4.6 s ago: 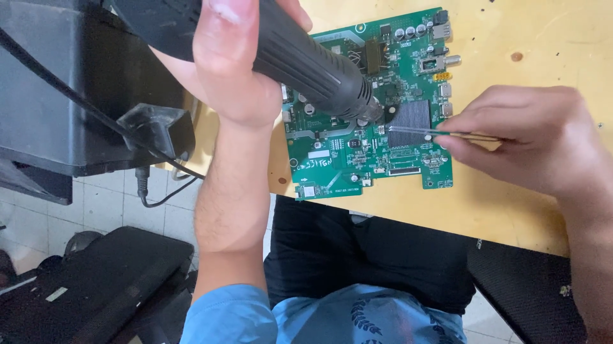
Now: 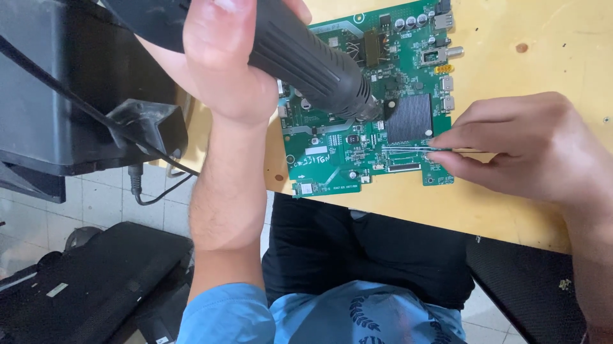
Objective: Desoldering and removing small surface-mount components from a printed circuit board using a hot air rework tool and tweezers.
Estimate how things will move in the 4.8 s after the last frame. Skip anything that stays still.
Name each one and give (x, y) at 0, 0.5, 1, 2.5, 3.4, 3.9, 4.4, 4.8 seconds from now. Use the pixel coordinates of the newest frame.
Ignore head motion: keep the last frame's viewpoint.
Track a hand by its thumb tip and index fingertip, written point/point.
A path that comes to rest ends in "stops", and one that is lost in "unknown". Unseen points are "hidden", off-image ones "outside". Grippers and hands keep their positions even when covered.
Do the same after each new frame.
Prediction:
black hot air gun: hidden (262, 32) (259, 21) (299, 64) outside outside outside outside
curved metal tweezers: (436, 149) (503, 88) (537, 17) hidden hidden hidden (531, 16) (501, 66)
right hand: (433, 153)/(438, 151) (498, 87)/(506, 86) (546, 21)/(534, 27) outside (106, 313)/(77, 252) (441, 239)/(425, 241) (539, 52)/(526, 37) (506, 92)/(507, 74)

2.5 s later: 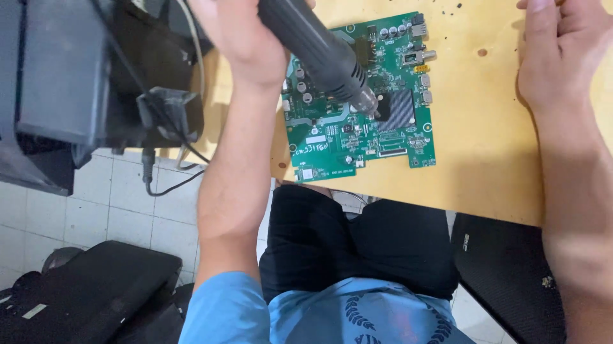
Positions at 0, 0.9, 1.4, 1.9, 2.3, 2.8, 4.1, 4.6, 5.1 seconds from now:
black hot air gun: (308, 43) outside outside outside (214, 310) (194, 147) outside outside outside
curved metal tweezers: hidden hidden hidden (486, 28) (466, 66) (479, 65) outside outside outside
right hand: outside/(526, 9) (108, 300)/(86, 234) (425, 192)/(412, 194) (494, 55)/(484, 45) (472, 87)/(471, 73) (482, 84)/(476, 75) outside outside outside

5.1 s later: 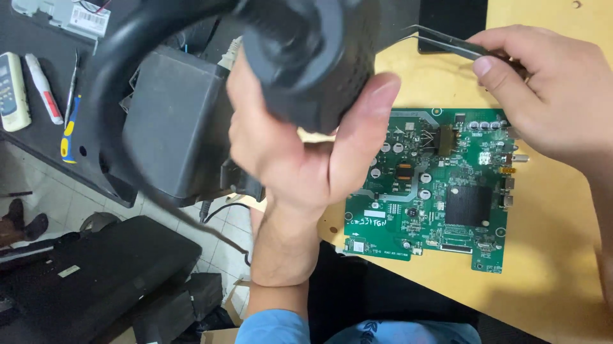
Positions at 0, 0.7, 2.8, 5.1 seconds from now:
black hot air gun: (311, 57) (332, 54) (333, 34) hidden
curved metal tweezers: (462, 47) (460, 73) (556, 317) hidden
left hand: (382, 91)/(270, 33) (393, 71)/(293, 10) (387, 72)/(310, 9) unknown
right hand: (483, 64)/(471, 47) (477, 77)/(470, 73) outside unknown

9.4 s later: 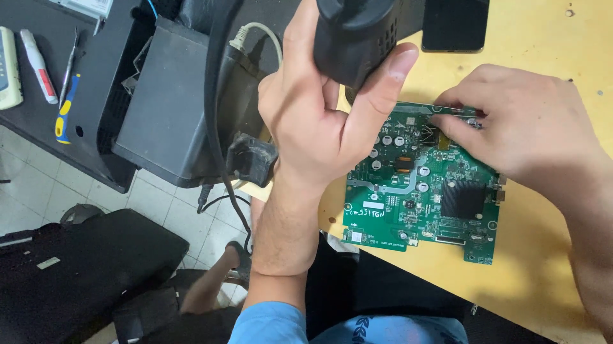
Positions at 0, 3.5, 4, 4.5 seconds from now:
black hot air gun: (356, 38) hidden hidden (381, 41)
curved metal tweezers: (441, 112) hidden hidden (476, 93)
left hand: (403, 68)/outside (363, 83)/(354, 91) (365, 79)/(362, 84) (407, 66)/(370, 27)

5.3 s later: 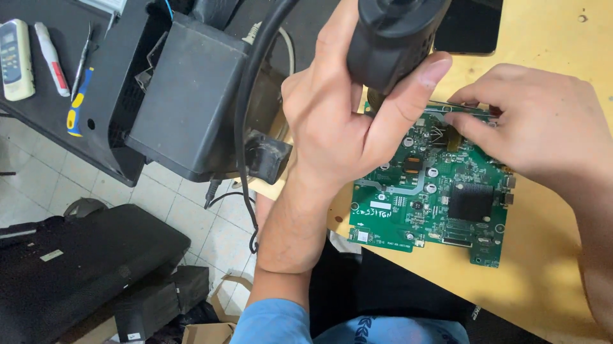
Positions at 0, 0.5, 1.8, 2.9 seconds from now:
right hand: (454, 114)/(454, 105) (453, 114)/(456, 108) (444, 121)/(446, 112) (441, 122)/(441, 113)

